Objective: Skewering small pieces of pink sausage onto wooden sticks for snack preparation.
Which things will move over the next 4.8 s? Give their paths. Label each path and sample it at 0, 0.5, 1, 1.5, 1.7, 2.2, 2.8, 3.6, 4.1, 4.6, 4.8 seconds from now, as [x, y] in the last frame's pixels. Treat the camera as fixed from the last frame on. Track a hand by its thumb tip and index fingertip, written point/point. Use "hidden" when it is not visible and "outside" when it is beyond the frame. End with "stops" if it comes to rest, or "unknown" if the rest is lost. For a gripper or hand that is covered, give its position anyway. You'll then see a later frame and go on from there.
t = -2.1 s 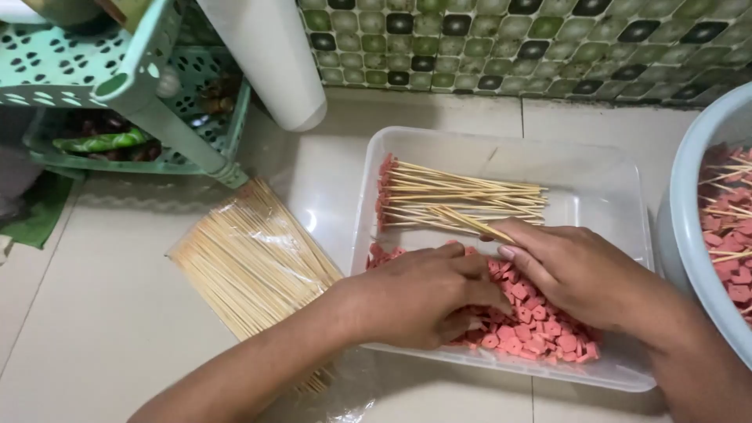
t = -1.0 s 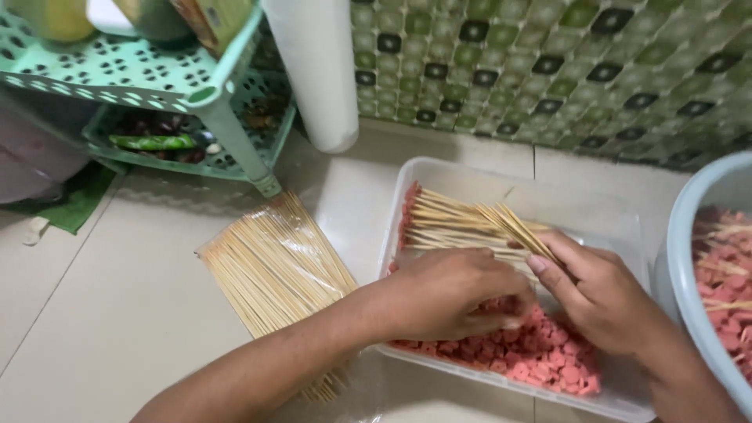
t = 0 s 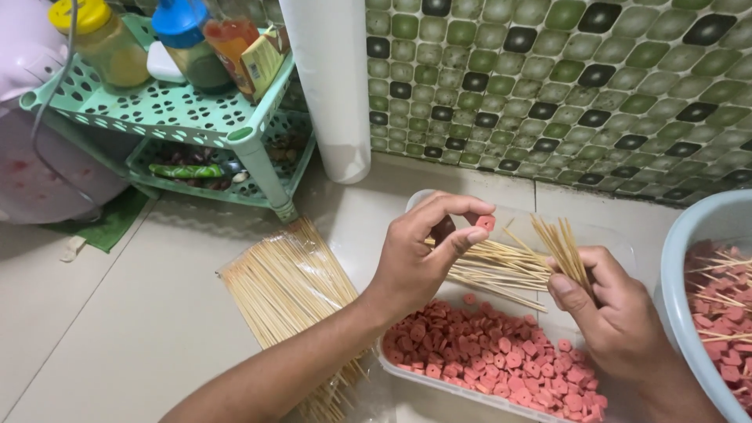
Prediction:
bunch of wooden skewers: [569, 261] [562, 263] [562, 262] [563, 267] [560, 266] [561, 267] [562, 267] [563, 267] [567, 266] [519, 267] [520, 264]
pink sausage slice: [485, 222] [491, 225] [493, 228] [497, 233] [496, 235] [497, 237] [497, 239] [500, 238] [498, 237] [460, 265] [458, 263]
left hand: [485, 232]/[489, 210] [489, 237]/[491, 208] [492, 243]/[491, 227] [484, 233]/[490, 225] [485, 237]/[495, 229] [487, 237]/[493, 230] [487, 235]/[493, 234] [491, 236]/[496, 233] [487, 241]/[489, 233] [533, 372]/[519, 370] [534, 373]/[510, 369]
right hand: [558, 283]/[550, 263] [553, 284]/[547, 270] [553, 285]/[548, 270] [551, 287]/[548, 275] [550, 287]/[547, 277] [552, 288]/[549, 279] [551, 288]/[546, 274] [552, 286]/[549, 273] [555, 285]/[553, 272] [531, 294]/[526, 292] [530, 292]/[528, 294]

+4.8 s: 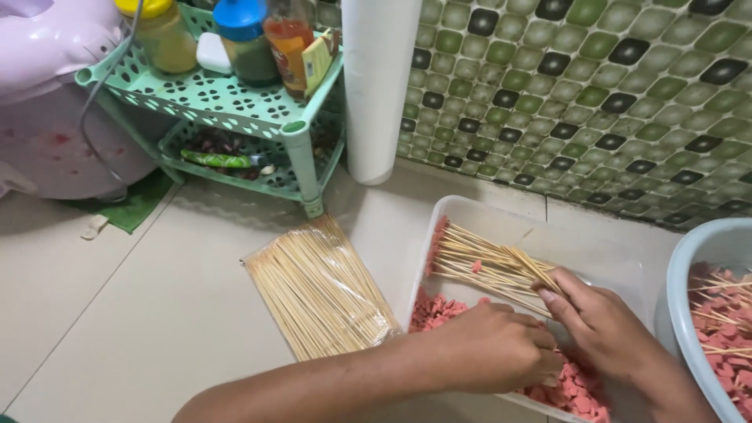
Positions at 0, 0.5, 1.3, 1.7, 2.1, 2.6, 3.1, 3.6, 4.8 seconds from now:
bunch of wooden skewers: [536, 271] [496, 258] [481, 250] [483, 251] [484, 249] [480, 252] [522, 224] [520, 271] [515, 278]
pink sausage slice: [476, 267] [436, 268] hidden hidden hidden hidden hidden hidden hidden
left hand: [551, 371]/[528, 366] [540, 364]/[534, 367] [540, 365]/[537, 364] [534, 362]/[529, 364] [535, 371]/[527, 370] [539, 368]/[523, 368] [531, 336]/[518, 334] [498, 339]/[516, 340] [488, 345]/[509, 360]
right hand: [545, 297]/[542, 300] [507, 281]/[513, 287] [488, 270]/[489, 275] [489, 267]/[492, 274] [491, 267]/[499, 275] [498, 279]/[495, 275] [532, 249]/[519, 242] [537, 294]/[530, 302] [535, 300]/[535, 305]

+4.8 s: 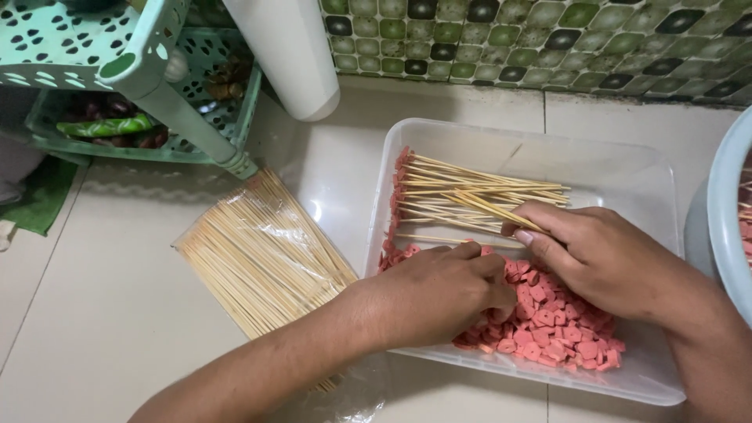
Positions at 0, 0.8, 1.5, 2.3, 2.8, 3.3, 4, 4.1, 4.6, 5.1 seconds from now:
bunch of wooden skewers: [503, 214] [502, 213] [535, 189] [564, 186] [564, 187] [568, 182] [566, 183] [565, 184] [568, 172] [563, 176]
pink sausage slice: hidden hidden hidden [468, 147] [478, 156] [484, 162] [496, 173] [496, 173] [497, 163] [492, 175]
left hand: [471, 303]/[499, 316] [478, 315]/[492, 325] [542, 286]/[555, 260] [464, 157]/[479, 133] [476, 165]/[492, 141] [481, 175]/[495, 146] [492, 182]/[495, 147] [490, 176]/[492, 157] [472, 159]/[472, 160] [481, 171]/[482, 175]
right hand: [528, 239]/[529, 244] [526, 239]/[525, 242] [544, 215]/[536, 225] [553, 215]/[551, 200] [558, 212]/[561, 206] [559, 208]/[554, 211] [558, 211]/[555, 206] [558, 210]/[555, 207] [563, 203]/[548, 205] [558, 206]/[544, 212]

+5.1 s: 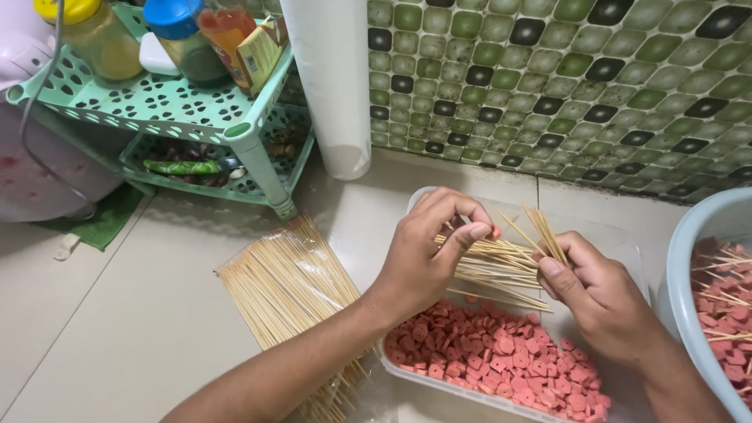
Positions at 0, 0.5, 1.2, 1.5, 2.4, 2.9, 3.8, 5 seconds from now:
bunch of wooden skewers: [550, 241] [530, 248] [468, 251] [455, 248] [450, 250] [460, 236] [513, 269] [506, 276]
pink sausage slice: [495, 233] [477, 242] [419, 265] hidden hidden hidden hidden hidden
left hand: [488, 225]/[488, 229] [525, 380]/[524, 393] [526, 378]/[513, 379] [525, 380]/[521, 373] [534, 391]/[510, 381] [528, 389]/[506, 381] [474, 339]/[498, 351] [477, 355]/[477, 354]
right hand: [546, 264]/[536, 269] [529, 269]/[543, 289] [478, 275]/[495, 281] [464, 272]/[482, 284] [459, 269]/[465, 275] [476, 257]/[474, 257] [531, 298]/[517, 287] [521, 307]/[515, 298]

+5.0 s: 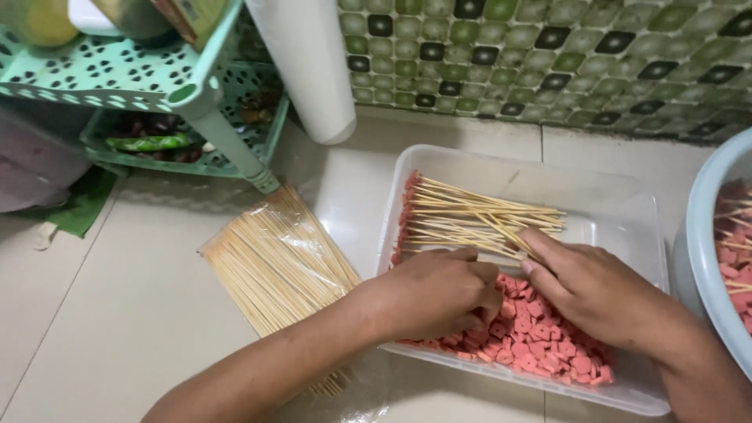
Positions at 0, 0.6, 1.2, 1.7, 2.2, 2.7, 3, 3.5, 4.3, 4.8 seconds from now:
bunch of wooden skewers: [509, 236] [510, 237] [509, 245] [505, 248] [519, 240] [571, 207] [565, 211] [564, 213] [563, 214] [564, 206]
pink sausage slice: hidden hidden hidden hidden hidden [513, 211] [474, 165] [483, 169] [490, 180] [487, 182]
left hand: [478, 322]/[479, 321] [474, 316]/[486, 329] [475, 321]/[488, 317] [475, 333]/[484, 333] [478, 307]/[479, 319] [501, 216]/[516, 210] [462, 169]/[466, 164] [472, 176]/[482, 159] [477, 182]/[489, 168] [474, 175]/[479, 172]
right hand: [525, 268]/[519, 260] [527, 271]/[527, 269] [527, 275]/[527, 271] [529, 272]/[530, 273] [531, 262]/[518, 247] [564, 233]/[563, 214] [560, 241]/[559, 222] [557, 243]/[558, 224] [558, 243]/[557, 225] [558, 237]/[549, 225]

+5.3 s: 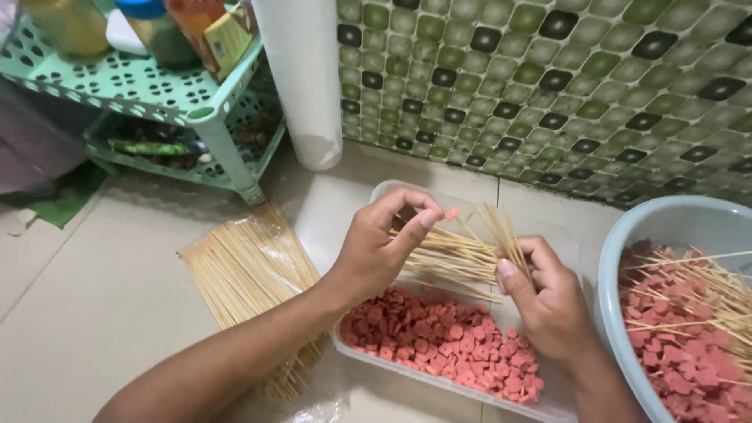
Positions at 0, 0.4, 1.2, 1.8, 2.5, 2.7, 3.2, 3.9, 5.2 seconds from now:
bunch of wooden skewers: [506, 241] [475, 241] [420, 230] [421, 231] [423, 224] [427, 222] [425, 239] [419, 245] [416, 241]
pink sausage slice: [451, 214] [419, 230] [377, 251] [379, 253] [381, 255] [380, 254] [379, 253] [379, 253] hidden
left hand: [434, 214]/[440, 216] [474, 346]/[456, 349] [474, 370]/[456, 355] [475, 369]/[456, 354] [472, 365]/[460, 356] [477, 372]/[462, 356] [479, 368]/[459, 353] [476, 364]/[461, 351] [474, 367]/[455, 353]
right hand: [504, 266]/[498, 261] [477, 262]/[474, 266] [434, 251]/[441, 259] [432, 251]/[441, 256] [435, 243]/[443, 251] [441, 241]/[445, 246] [431, 263]/[441, 265] [429, 272]/[431, 274] [429, 267]/[422, 265]

